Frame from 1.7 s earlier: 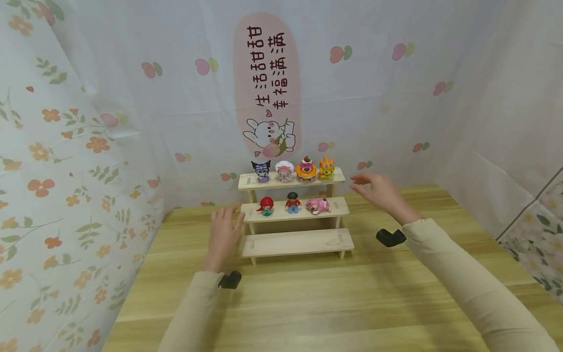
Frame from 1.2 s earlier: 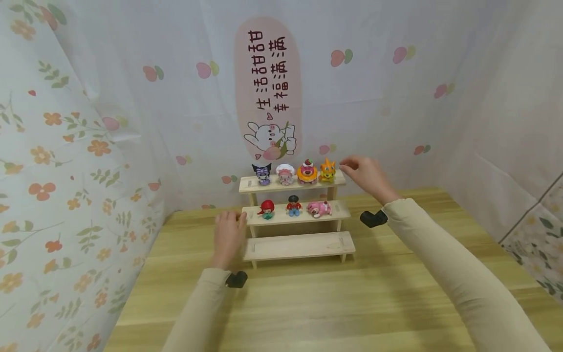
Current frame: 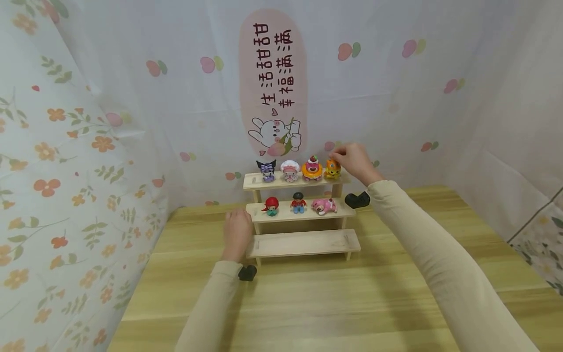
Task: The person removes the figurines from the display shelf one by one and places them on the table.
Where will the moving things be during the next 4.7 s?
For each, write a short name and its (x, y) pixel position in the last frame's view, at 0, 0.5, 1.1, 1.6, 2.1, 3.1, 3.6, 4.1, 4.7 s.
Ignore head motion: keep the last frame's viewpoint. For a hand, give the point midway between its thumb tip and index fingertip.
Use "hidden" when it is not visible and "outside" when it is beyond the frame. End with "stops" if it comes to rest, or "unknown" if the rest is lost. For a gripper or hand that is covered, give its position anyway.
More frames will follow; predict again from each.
small orange and yellow animal figurine: (333, 169) (342, 169) (361, 178) (369, 202) (374, 225) (362, 257) stops
right hand: (334, 156) (344, 157) (364, 167) (373, 193) (378, 217) (365, 247) (363, 245) (355, 225) (340, 200)

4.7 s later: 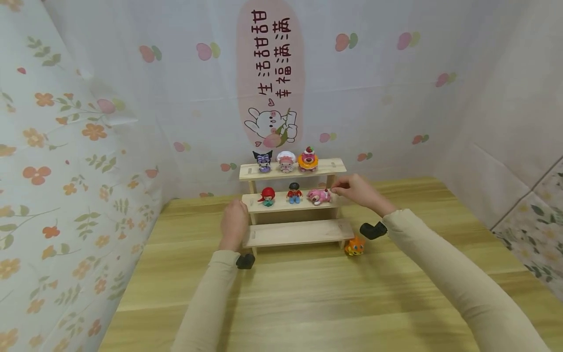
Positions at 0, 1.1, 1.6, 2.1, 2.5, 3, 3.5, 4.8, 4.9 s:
pink bear figurine in orange cake costume: (308, 160) (309, 161) (308, 161) (308, 162) (310, 166) (316, 172) (333, 184) (368, 229) (369, 231)
right hand: (336, 191) (317, 151) (309, 150) (310, 151) (312, 155) (318, 162) (337, 175) (371, 221) (372, 223)

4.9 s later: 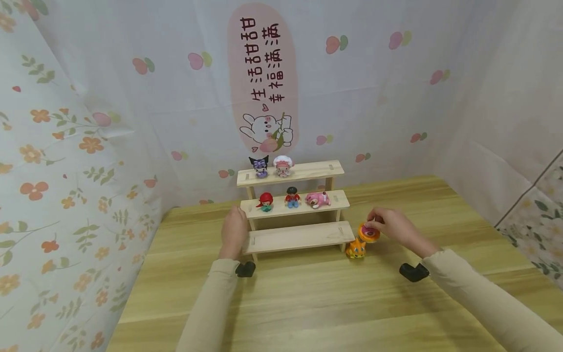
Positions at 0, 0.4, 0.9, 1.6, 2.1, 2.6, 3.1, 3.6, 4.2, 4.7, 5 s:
pink bear figurine in orange cake costume: (369, 233) (372, 240) stops
right hand: (371, 224) (375, 231) (377, 234) (376, 229) (374, 226) (376, 229) (376, 228) (368, 220) (343, 203) (329, 185) (319, 178)

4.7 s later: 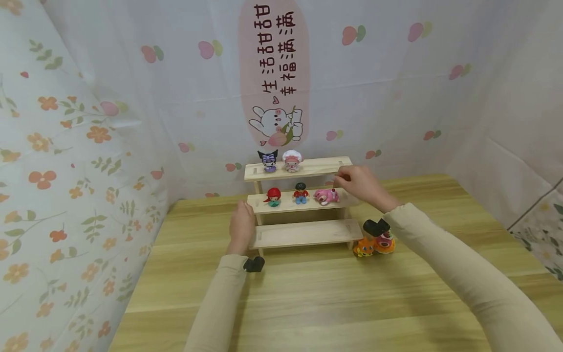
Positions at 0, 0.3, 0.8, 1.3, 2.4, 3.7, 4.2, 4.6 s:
white and pink sheep figurine: (292, 160) (292, 160) (292, 160) (292, 160) (292, 161) (321, 172) (338, 180) (354, 190)
right hand: (339, 183) (330, 175) (316, 157) (303, 152) (299, 152) (329, 163) (348, 171) (364, 181)

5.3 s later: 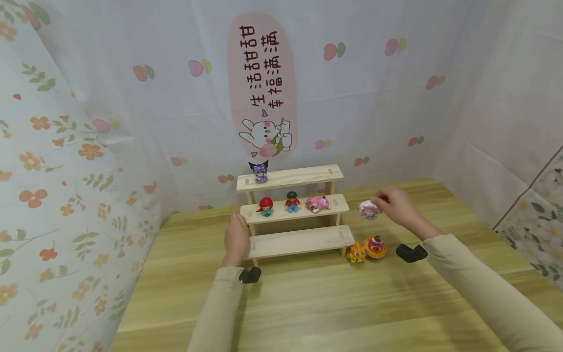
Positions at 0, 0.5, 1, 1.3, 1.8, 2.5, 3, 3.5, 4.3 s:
white and pink sheep figurine: (369, 209) (385, 221) (395, 239) (396, 245) stops
right hand: (378, 202) (394, 214) (404, 230) (405, 236) (406, 238) (403, 235) (389, 226) (371, 217) (343, 203)

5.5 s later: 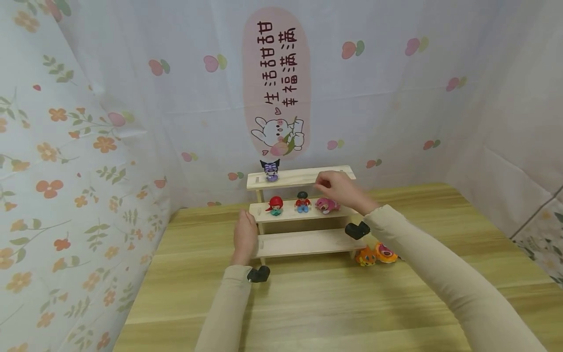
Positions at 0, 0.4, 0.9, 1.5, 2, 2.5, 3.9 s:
purple and black Kuromi figurine: (271, 170) (271, 170) (271, 170) (271, 170) (271, 170) (274, 170) (322, 175)
right hand: (319, 189) (304, 183) (289, 170) (280, 157) (280, 159) (284, 160) (335, 163)

